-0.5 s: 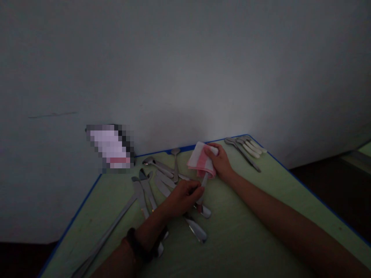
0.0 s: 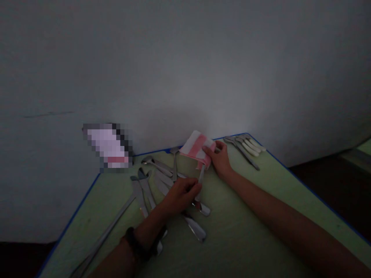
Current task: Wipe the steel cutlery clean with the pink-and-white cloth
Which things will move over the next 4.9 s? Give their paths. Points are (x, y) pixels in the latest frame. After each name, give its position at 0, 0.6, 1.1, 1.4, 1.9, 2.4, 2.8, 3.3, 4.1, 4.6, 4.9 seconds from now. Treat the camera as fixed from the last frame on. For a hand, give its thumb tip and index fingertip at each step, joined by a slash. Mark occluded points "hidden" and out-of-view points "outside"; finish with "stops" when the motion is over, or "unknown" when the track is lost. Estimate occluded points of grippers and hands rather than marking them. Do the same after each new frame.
pink-and-white cloth: (198, 148) (202, 153) (199, 151) (202, 156) (207, 154) (207, 151) (205, 151) (209, 151) stops
round-bowled steel spoon: (202, 173) (203, 174) (204, 173) (202, 174) (202, 173) (205, 170) (202, 172) (199, 162) (200, 167) (203, 169) (204, 168)
left hand: (202, 186)/(197, 199) (203, 185)/(199, 198) (204, 187)/(197, 199) (204, 184)/(200, 198) (201, 176)/(204, 182) (202, 178)/(205, 185) (201, 183)/(202, 188) (191, 169)/(194, 178) (197, 174)/(197, 183) (201, 180)/(200, 188) (201, 180)/(200, 188)
right hand: (205, 149)/(215, 143) (208, 153)/(207, 146) (206, 149)/(205, 146) (207, 154)/(205, 148) (211, 148)/(210, 145) (218, 140)/(207, 147) (211, 143)/(205, 145) (215, 144)/(213, 144) (215, 143)/(209, 147) (212, 144)/(212, 143) (214, 144)/(213, 140)

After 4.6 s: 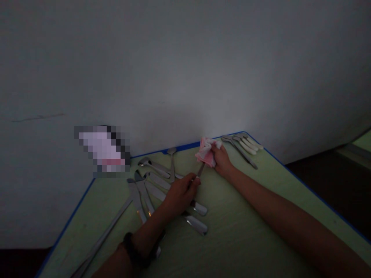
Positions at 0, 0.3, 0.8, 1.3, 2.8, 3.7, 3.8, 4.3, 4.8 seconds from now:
pink-and-white cloth: (207, 151) (207, 152) (208, 150) (209, 150) (192, 157) (194, 156) (195, 155) (197, 154) (194, 157)
round-bowled steel spoon: (201, 169) (202, 169) (203, 167) (203, 172) (199, 153) (200, 153) (201, 152) (202, 152) (199, 154)
left hand: (199, 180)/(198, 189) (200, 180)/(199, 189) (199, 178)/(202, 184) (203, 187)/(203, 193) (193, 170)/(194, 184) (196, 172)/(193, 185) (195, 171)/(194, 184) (195, 171)/(193, 177) (195, 173)/(195, 183)
right hand: (209, 144)/(209, 143) (211, 143)/(211, 140) (216, 139)/(209, 143) (214, 140)/(208, 145) (195, 155)/(194, 160) (199, 153)/(193, 157) (201, 152)/(194, 155) (203, 148)/(196, 149) (197, 153)/(191, 155)

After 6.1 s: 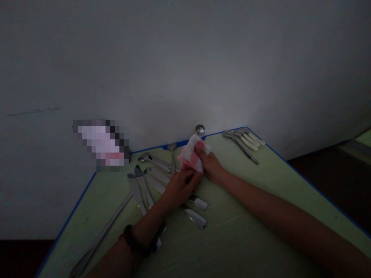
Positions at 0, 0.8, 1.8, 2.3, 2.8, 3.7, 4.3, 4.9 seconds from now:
pink-and-white cloth: (193, 154) (197, 151) (197, 155) (203, 152) (201, 153) (199, 153) stops
round-bowled steel spoon: (195, 154) (198, 168) (196, 178) (197, 180) (194, 176) (195, 173) (198, 161) (199, 160)
left hand: (202, 175)/(196, 188) (200, 178)/(196, 191) (199, 185)/(193, 198) (202, 184)/(196, 200) (200, 179)/(195, 198) (200, 174)/(198, 193) (194, 169)/(196, 185) (199, 174)/(198, 188)
right hand: (198, 147)/(191, 152) (205, 141)/(195, 146) (197, 150)/(197, 147) (205, 144)/(200, 150) unknown

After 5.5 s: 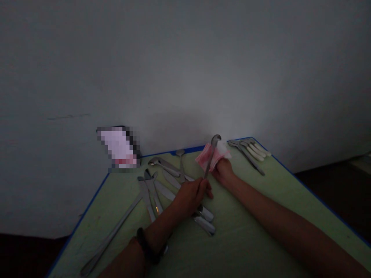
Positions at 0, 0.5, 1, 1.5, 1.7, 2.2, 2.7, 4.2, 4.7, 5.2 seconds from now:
pink-and-white cloth: (212, 155) (212, 158) (212, 159) (206, 160) (204, 161) (211, 158) (212, 156) (200, 160) (196, 159) (200, 160)
round-bowled steel spoon: (209, 164) (205, 169) (207, 177) (203, 175) (204, 173) (208, 177) (209, 176) (190, 159) (207, 158) (247, 143)
left hand: (208, 181)/(211, 194) (204, 178)/(208, 178) (209, 183)/(209, 184) (207, 181)/(207, 185) (207, 180)/(207, 184) (208, 183)/(207, 187) (209, 183)/(207, 187) (194, 167)/(196, 171) (203, 175)/(206, 179) (204, 182)/(207, 180)
right hand: (213, 154)/(212, 155) (212, 154)/(211, 154) (209, 155)/(209, 153) (211, 156)/(206, 159) (208, 157)/(204, 160) (216, 153)/(212, 158) (216, 151)/(213, 152) (205, 157)/(207, 148) (205, 158)/(203, 165) (244, 141)/(242, 141)

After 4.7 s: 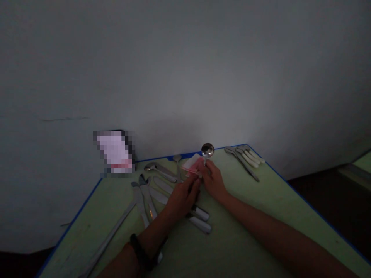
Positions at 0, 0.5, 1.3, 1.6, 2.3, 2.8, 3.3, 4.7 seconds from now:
pink-and-white cloth: (193, 164) (197, 166) (197, 166) (197, 166) (197, 166) (197, 166) (197, 166) (203, 161)
round-bowled steel spoon: (204, 164) (243, 150) (243, 160) stops
steel spoon: (178, 169) (178, 169) (178, 169) (178, 169) (178, 169) (178, 169) (178, 169) (187, 178)
left hand: (200, 181)/(203, 185) (201, 188)/(204, 186) (201, 189)/(204, 188) (201, 189)/(204, 188) (201, 190)/(204, 188) (201, 190)/(204, 189) (201, 190)/(204, 189) (178, 189)/(181, 184)
right hand: (203, 164)/(201, 170) (239, 148)/(238, 148) (239, 156)/(240, 156) (240, 155)/(240, 155) (241, 157)/(240, 155) (241, 158)/(240, 155) (238, 153)/(241, 150) (207, 163)/(208, 159)

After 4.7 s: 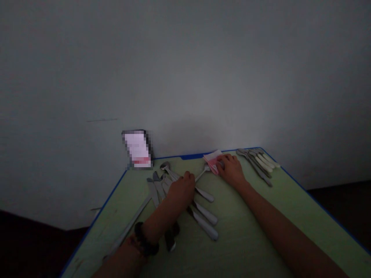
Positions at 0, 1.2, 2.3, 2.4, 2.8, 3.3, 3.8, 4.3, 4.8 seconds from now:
pink-and-white cloth: (214, 161) (214, 162) (214, 162) (214, 162) (212, 162) (213, 162) (220, 154) (218, 160) (216, 160)
steel spoon: (198, 177) (184, 174) (184, 174) (184, 174) (184, 174) (194, 168) (196, 157) (191, 156) (202, 158)
left hand: (189, 186)/(193, 182) (174, 179)/(174, 181) (172, 180)/(172, 181) (176, 183)/(175, 183) (189, 186)/(184, 185) (194, 178)/(191, 183) (191, 164)/(191, 171) (185, 164)/(186, 173) (198, 166)/(197, 171)
right hand: (218, 164)/(218, 160) (219, 166)/(219, 162) (219, 167)/(218, 162) (219, 168)/(218, 162) (218, 166)/(217, 161) (223, 169)/(215, 161) (227, 157)/(225, 155) (224, 161)/(219, 156) (220, 160)/(214, 154)

